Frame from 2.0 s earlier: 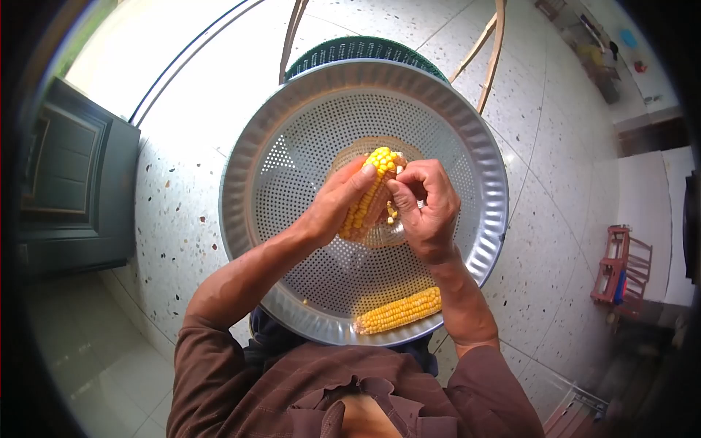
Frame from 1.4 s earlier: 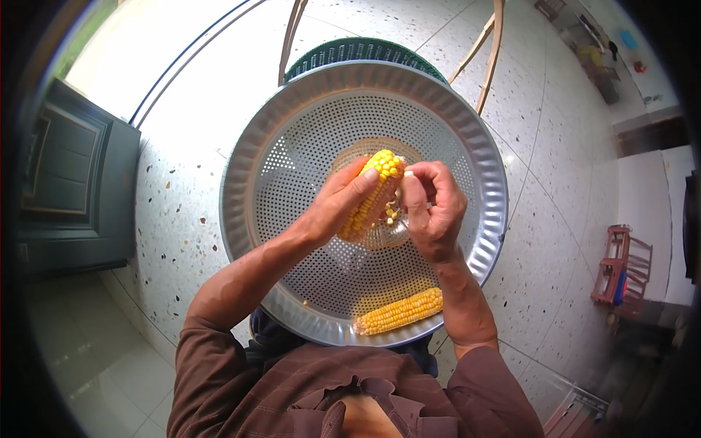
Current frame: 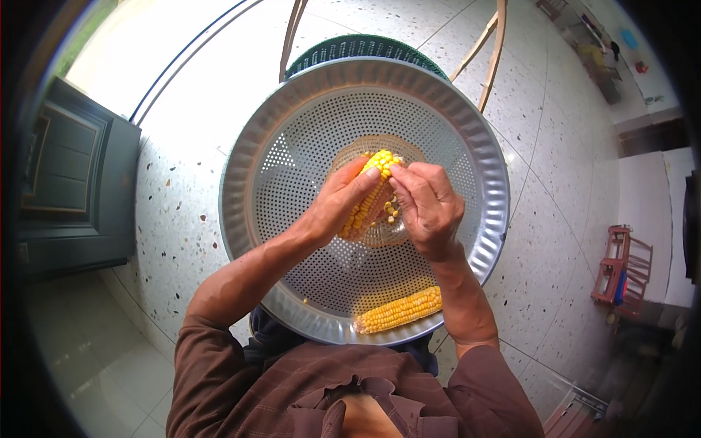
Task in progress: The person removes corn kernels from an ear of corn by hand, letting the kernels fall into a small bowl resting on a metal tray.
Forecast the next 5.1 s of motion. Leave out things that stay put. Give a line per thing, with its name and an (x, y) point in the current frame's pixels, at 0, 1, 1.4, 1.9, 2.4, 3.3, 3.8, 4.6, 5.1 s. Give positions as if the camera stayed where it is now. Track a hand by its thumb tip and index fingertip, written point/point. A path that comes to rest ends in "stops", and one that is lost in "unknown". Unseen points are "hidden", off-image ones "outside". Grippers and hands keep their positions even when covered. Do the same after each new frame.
partly shelled ear of corn: (369, 195) (377, 188) (378, 191) (378, 193) (375, 193) (359, 168) (328, 146) (351, 162) (352, 162)
left hand: (377, 169)/(390, 171) (384, 179)/(384, 164) (384, 182)/(386, 166) (378, 177)/(388, 162) (372, 166)/(393, 163) (337, 136)/(373, 141) (318, 127)/(340, 118) (353, 158)/(363, 129) (355, 154)/(364, 128)
right hand: (393, 179)/(395, 165) (398, 171)/(396, 155) (404, 173)/(396, 155) (412, 178)/(402, 153) (409, 172)/(411, 174) (408, 169)/(406, 168) (385, 179)/(385, 175) (370, 190)/(361, 173) (374, 186)/(359, 168)

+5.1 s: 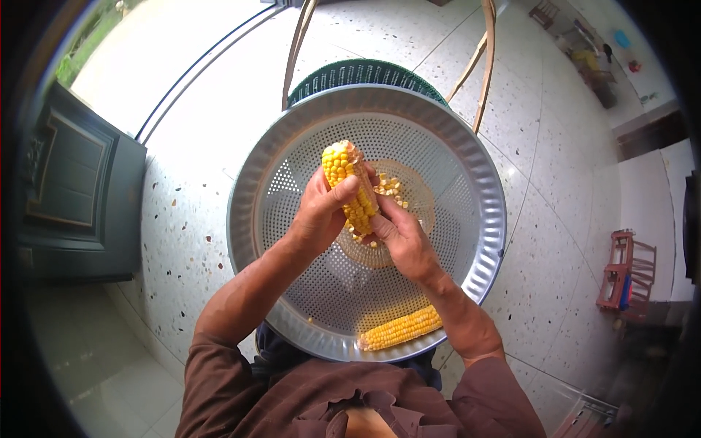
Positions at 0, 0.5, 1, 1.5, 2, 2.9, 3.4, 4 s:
partly shelled ear of corn: (353, 187) (349, 187) (357, 192) (335, 179) (340, 182) (353, 189) (348, 187) (330, 177)
left hand: (354, 181)/(363, 154) (347, 175)/(358, 155) (345, 172)/(368, 161) (318, 152)/(350, 147) (326, 158)/(354, 150) (347, 172)/(363, 154) (336, 164)/(361, 155) (312, 150)/(345, 145)
right hand: (374, 209)/(360, 193) (374, 210)/(379, 189) (380, 208)/(388, 206) (400, 196)/(399, 197) (387, 205)/(388, 201) (374, 211)/(365, 205) (386, 207)/(392, 201) (410, 190)/(407, 182)

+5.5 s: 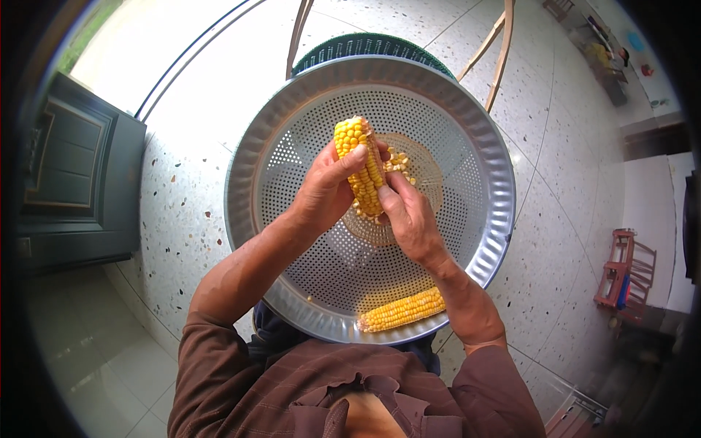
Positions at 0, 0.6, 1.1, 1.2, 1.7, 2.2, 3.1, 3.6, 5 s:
partly shelled ear of corn: (361, 168) (358, 164) (356, 160) (350, 157) (357, 160) (364, 165) (361, 166) (345, 153) (362, 169)
left hand: (363, 148)/(374, 131) (354, 143)/(371, 129) (346, 136)/(367, 125) (341, 132)/(363, 121) (348, 139)/(368, 122) (368, 153)/(376, 130) (355, 143)/(372, 131) (327, 123)/(358, 119) (358, 146)/(375, 132)
right hand: (385, 186)/(377, 186) (382, 186)/(388, 168) (400, 182)/(404, 177) (403, 181)/(408, 176) (381, 184)/(382, 167) (381, 185)/(373, 177) (386, 183)/(391, 170) (394, 179)/(397, 163) (379, 189)/(387, 176)

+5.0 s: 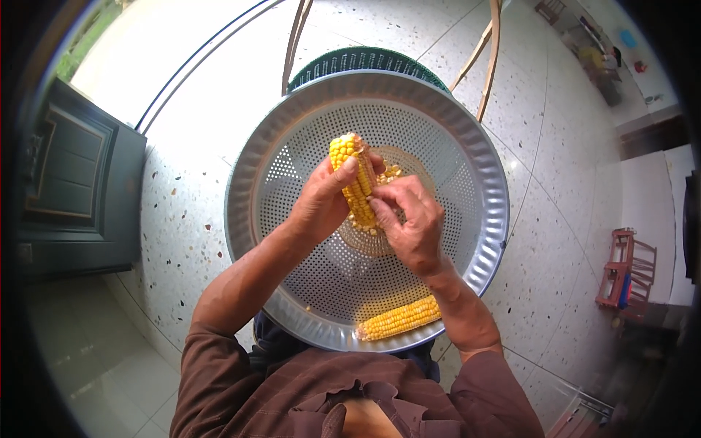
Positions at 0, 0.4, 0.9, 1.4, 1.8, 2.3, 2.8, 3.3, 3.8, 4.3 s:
left hand: (350, 160)/(367, 146) (344, 153)/(363, 139) (350, 164)/(369, 145) (352, 172)/(374, 152) (352, 172)/(375, 151) (343, 160)/(363, 143) (336, 150)/(364, 142) (344, 156)/(371, 145) (345, 153)/(373, 145) (336, 148)/(370, 145)
right hand: (373, 201)/(380, 188) (392, 190)/(402, 195) outside outside outside (359, 316)/(368, 308) (391, 180)/(385, 177) (382, 183)/(364, 173) (378, 191)/(366, 180) (378, 195)/(386, 188)

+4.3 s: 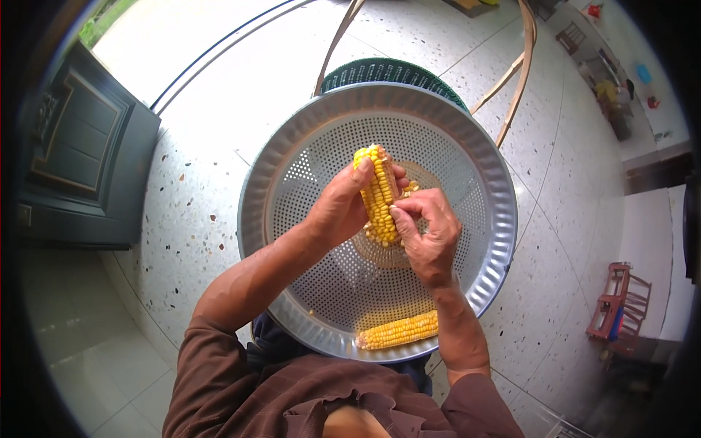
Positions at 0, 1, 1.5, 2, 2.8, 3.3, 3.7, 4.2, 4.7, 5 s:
partly shelled ear of corn: (379, 195) (343, 178) (372, 193) (376, 197) (377, 198) (369, 189) (363, 182) (377, 199) (374, 199) (371, 197)
left hand: (363, 157)/(393, 158) (318, 130)/(367, 143) (351, 146)/(390, 158) (377, 172)/(386, 160) (371, 165)/(390, 160) unknown
right hand: (397, 208)/(405, 201) (400, 210)/(403, 200) (402, 205)/(406, 199) (386, 214)/(395, 211) (395, 211)/(394, 210) (428, 195)/(427, 190) (339, 349)/(325, 333) (249, 433)/(262, 424) (262, 427)/(272, 419) (326, 335)/(334, 330)

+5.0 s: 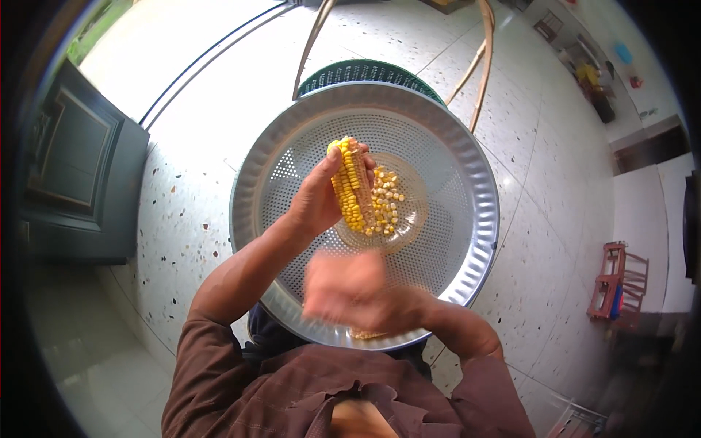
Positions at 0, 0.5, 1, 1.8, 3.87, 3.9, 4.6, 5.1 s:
left hand: (332, 147)/(367, 148) (334, 147)/(369, 149) (344, 155)/(370, 154) (345, 156)/(365, 147) (343, 145)/(366, 144) (343, 145)/(367, 144) (363, 158)/(373, 150) (352, 152)/(372, 147)
right hand: (314, 310)/(323, 309) (363, 191)/(373, 185) (367, 194)/(373, 190) (370, 191)/(382, 195) (377, 186)/(374, 184) (377, 187)/(373, 184) (382, 184)/(364, 177) (374, 194)/(380, 182)

